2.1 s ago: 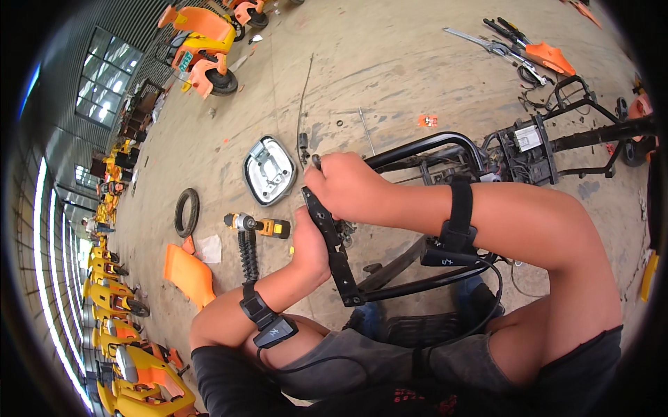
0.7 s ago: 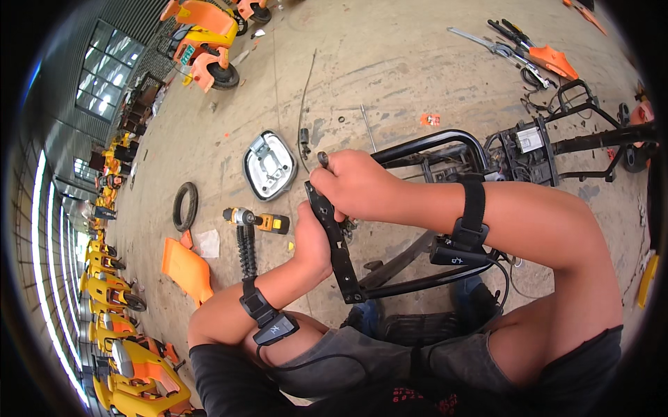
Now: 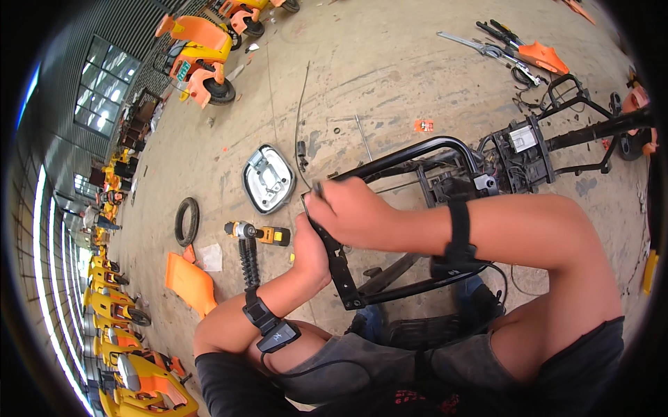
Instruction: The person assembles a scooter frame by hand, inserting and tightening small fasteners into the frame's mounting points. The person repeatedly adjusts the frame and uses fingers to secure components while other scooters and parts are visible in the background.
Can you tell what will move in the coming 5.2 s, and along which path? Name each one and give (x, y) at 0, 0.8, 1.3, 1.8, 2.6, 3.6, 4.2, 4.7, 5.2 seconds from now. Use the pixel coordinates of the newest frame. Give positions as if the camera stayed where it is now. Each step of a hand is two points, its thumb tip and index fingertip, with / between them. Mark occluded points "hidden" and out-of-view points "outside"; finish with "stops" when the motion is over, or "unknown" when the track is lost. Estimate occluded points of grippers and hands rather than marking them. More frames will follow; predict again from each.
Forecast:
dark metal ring wrench: (319, 194) (362, 232) (323, 173) (321, 177) (317, 172) (357, 198) (321, 184) (319, 174) (350, 258)
right hand: (309, 204)/(324, 208) (355, 245)/(365, 239) (316, 184)/(333, 201) (315, 187)/(333, 206) (309, 182)/(326, 194) (340, 205)/(353, 213) (313, 194)/(333, 205) (313, 181)/(327, 196) (370, 290)/(365, 283)

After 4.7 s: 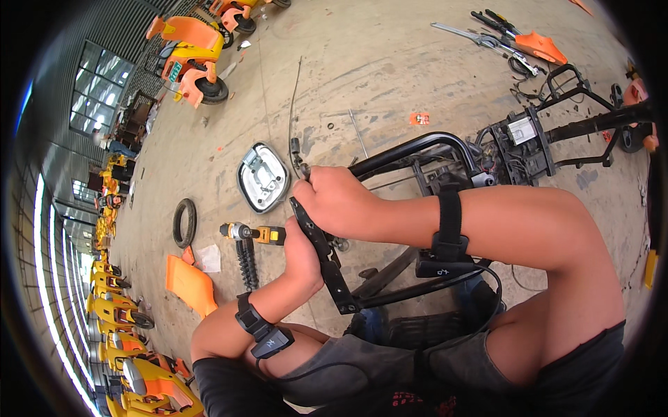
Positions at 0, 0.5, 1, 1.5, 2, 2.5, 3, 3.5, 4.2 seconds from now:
dark metal ring wrench: (306, 176) (342, 262) (360, 257) (331, 182) (292, 188) (335, 253) (354, 250) (337, 222) (330, 240)
right hand: (299, 185)/(316, 198) (364, 293)/(358, 287) (383, 283)/(373, 278) (320, 194)/(338, 207) (291, 201)/(305, 207) (358, 296)/(352, 286) (370, 278)/(376, 265) (329, 232)/(338, 230) (337, 245)/(339, 234)

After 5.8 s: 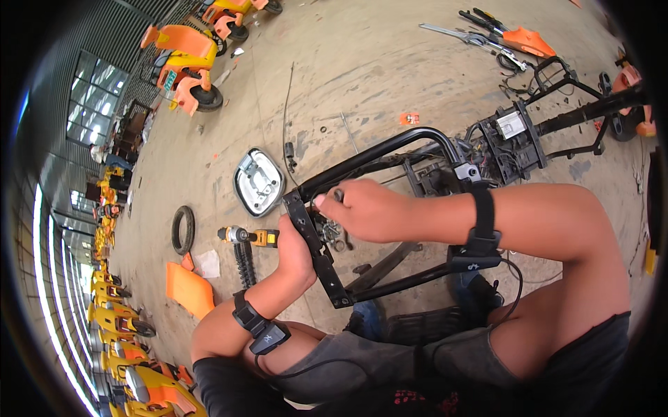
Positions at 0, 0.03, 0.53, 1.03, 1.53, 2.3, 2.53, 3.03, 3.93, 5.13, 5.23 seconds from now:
dark metal ring wrench: (338, 197) (340, 194) (347, 196) (335, 185) (332, 183) (315, 178) (345, 219) (360, 271) hidden (332, 233) (326, 217)
left hand: (288, 212)/(318, 207) (288, 212)/(319, 207) (289, 212)/(321, 208) (289, 212)/(321, 207) (289, 212)/(321, 210) (303, 203)/(331, 206) (309, 201)/(334, 206) (313, 187)/(319, 187) (307, 187)/(307, 176) (250, 225)/(266, 219) (260, 217)/(274, 212)
right hand: (319, 203)/(338, 214) (318, 200)/(341, 212) (335, 202)/(349, 213) (319, 195)/(344, 209) (314, 191)/(333, 210) (298, 186)/(320, 199) (315, 224)/(329, 223) (345, 272)/(339, 256) (348, 269)/(340, 248) (313, 255)/(322, 249) (304, 235)/(320, 238)

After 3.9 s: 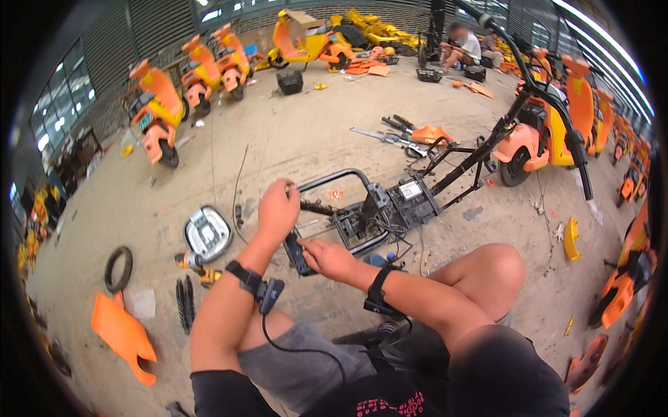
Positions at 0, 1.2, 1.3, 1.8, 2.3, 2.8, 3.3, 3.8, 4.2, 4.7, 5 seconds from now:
dark metal ring wrench: hidden (303, 213) (300, 204) (299, 198) (302, 195) (304, 197) (285, 192) (282, 188) (307, 240) (303, 254) (298, 248)
left hand: (291, 187)/(288, 186) (261, 194)/(268, 196) (260, 199)/(267, 200) (261, 225)/(279, 236) (271, 231)/(285, 238) (266, 231)/(284, 238) (269, 226)/(284, 235) (275, 224)/(282, 230) (273, 225)/(292, 223) (269, 228)/(284, 233) (270, 226)/(285, 230)
right hand: (305, 255)/(299, 240) (294, 220)/(295, 225) (289, 208)/(294, 219) (294, 202)/(307, 210) (294, 197)/(299, 207) (297, 199)/(301, 208) (281, 192)/(289, 205) (276, 190)/(283, 204) (303, 241)/(303, 238) (325, 267)/(317, 265) (317, 261)/(313, 258)

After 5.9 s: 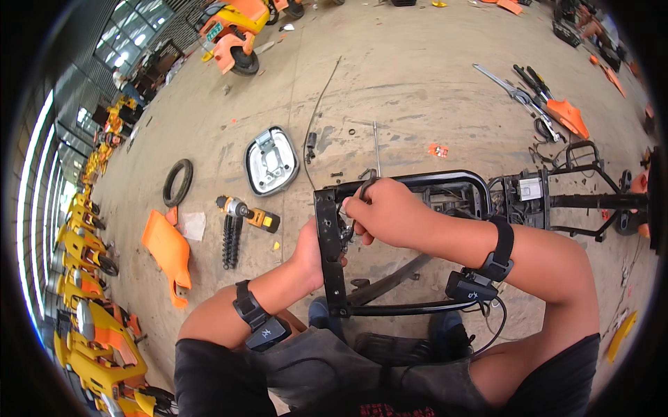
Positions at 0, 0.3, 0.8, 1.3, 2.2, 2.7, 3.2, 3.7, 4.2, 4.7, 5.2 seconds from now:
dark metal ring wrench: (363, 192) (353, 188) (357, 195) (355, 195) (363, 203) (336, 187) (340, 190) (337, 188) (331, 205) (348, 266) (355, 221)
left hand: (328, 212)/(350, 227) (327, 211)/(346, 225) (331, 213)/(350, 225) (328, 213)/(346, 228) (320, 214)/(340, 228) (319, 214)/(335, 231) (317, 210)/(334, 232) (317, 210)/(332, 233) (314, 210)/(338, 225) (319, 213)/(337, 228) (322, 215)/(339, 229)
right hand: (348, 205)/(361, 226) (346, 199)/(355, 220) (347, 204)/(361, 230) (343, 209)/(357, 231) (351, 220)/(360, 230) (334, 202)/(349, 214) (338, 202)/(353, 214) (334, 201)/(348, 211) (335, 233)/(345, 229) (363, 289)/(357, 278) (349, 238)/(356, 236)

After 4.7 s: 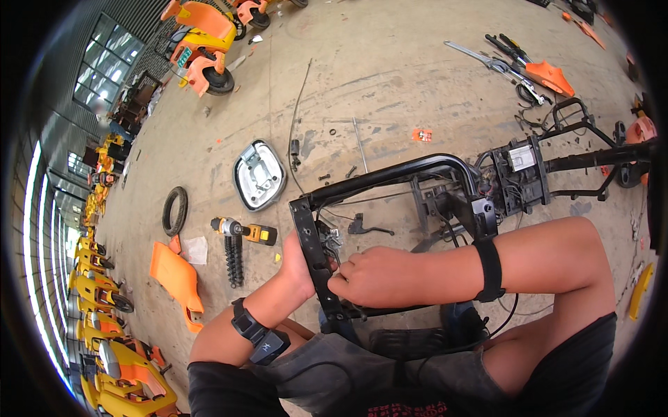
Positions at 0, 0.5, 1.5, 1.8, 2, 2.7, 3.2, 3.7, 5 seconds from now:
dark metal ring wrench: (339, 270) (336, 225) (320, 224) (335, 261) (341, 268) (321, 217) (319, 193) (312, 193) (353, 258)
right hand: (358, 290)/(350, 281) (331, 243)/(340, 240) (325, 249)/(327, 238) (356, 289)/(347, 280) (357, 291)/(352, 283) (330, 234)/(344, 234) (312, 208)/(330, 223) (308, 206)/(326, 209) (371, 287)/(365, 279)

